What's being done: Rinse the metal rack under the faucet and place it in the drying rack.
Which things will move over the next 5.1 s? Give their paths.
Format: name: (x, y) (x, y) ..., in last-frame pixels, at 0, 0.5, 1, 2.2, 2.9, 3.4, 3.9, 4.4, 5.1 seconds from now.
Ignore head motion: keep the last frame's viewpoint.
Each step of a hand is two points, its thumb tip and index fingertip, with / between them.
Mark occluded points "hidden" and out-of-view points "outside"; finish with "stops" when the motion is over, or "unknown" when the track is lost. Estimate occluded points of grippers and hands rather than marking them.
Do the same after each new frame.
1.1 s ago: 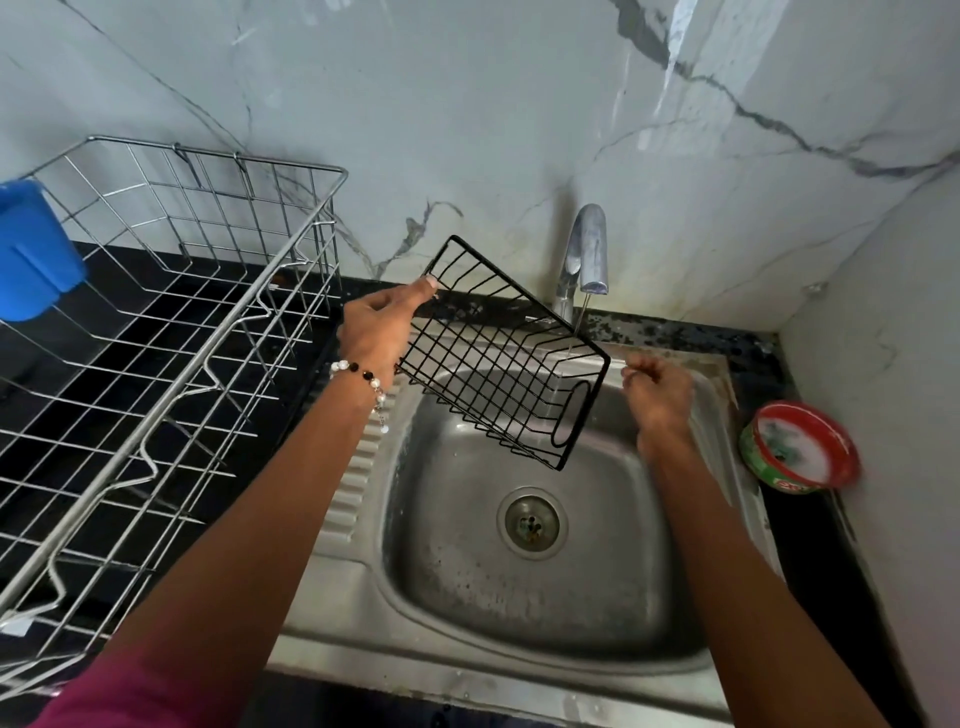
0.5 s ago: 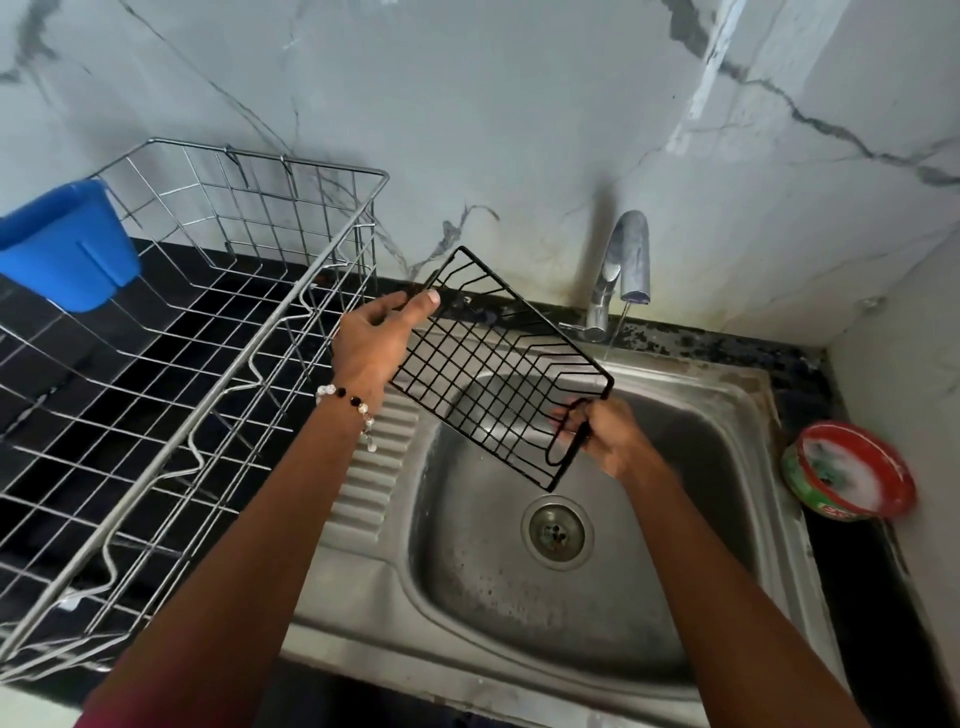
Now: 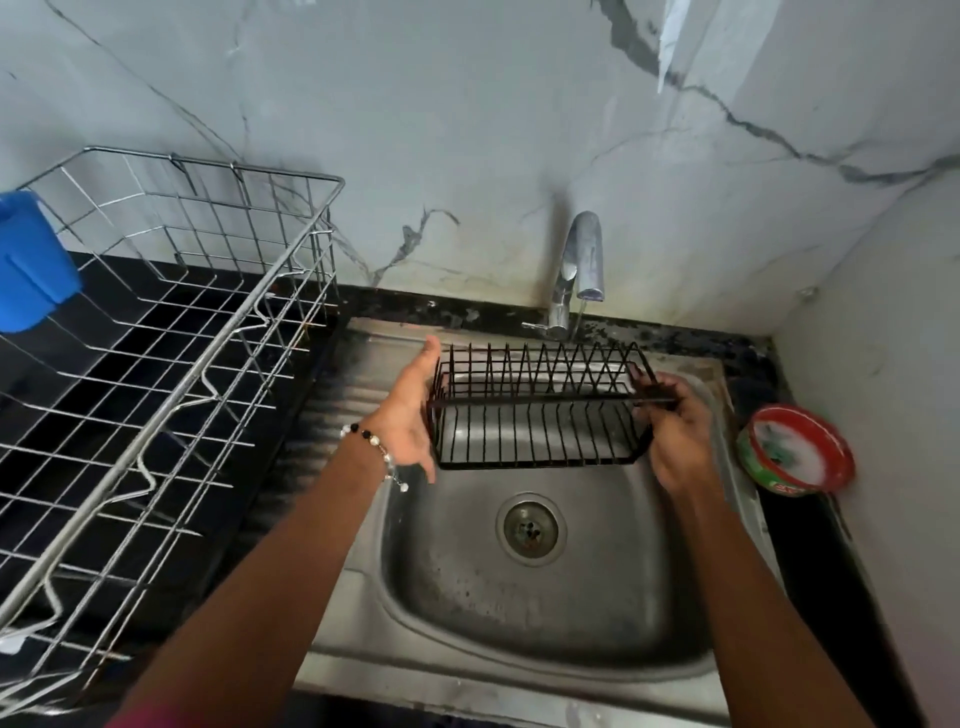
black wire rack: (540, 405) (558, 419) (548, 437) (562, 452) (553, 450) (545, 453) (541, 486) (550, 528) (566, 509)
left hand: (447, 337)/(442, 383) (487, 411)/(481, 380) (490, 443)/(479, 396) (526, 300)/(535, 313) (528, 316)/(530, 324) (482, 403)/(476, 416) (469, 426)/(465, 446) (473, 463)/(465, 480) (487, 448)/(477, 462)
right hand: (633, 412)/(641, 381) (709, 421)/(666, 373) (607, 406)/(614, 439) (632, 442)/(639, 431) (626, 436)/(634, 424) (626, 428)/(633, 436) (627, 445)/(627, 445) (640, 485)/(646, 496) (674, 477)/(667, 487)

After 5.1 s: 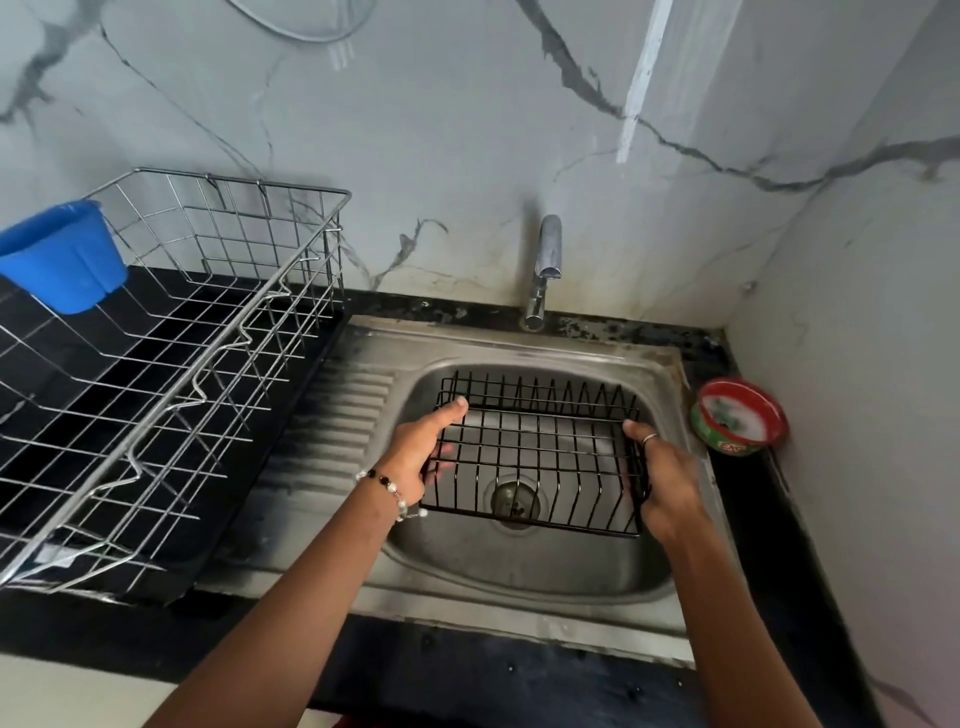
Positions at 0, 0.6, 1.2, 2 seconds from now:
black wire rack: (535, 453) (369, 239) (58, 291) (152, 388)
left hand: (468, 401)/(461, 420) (229, 166)/(244, 201) outside (62, 418)/(76, 427)
right hand: (623, 421)/(620, 434) (485, 197)/(482, 199) (65, 193)/(132, 217) (121, 291)/(190, 302)

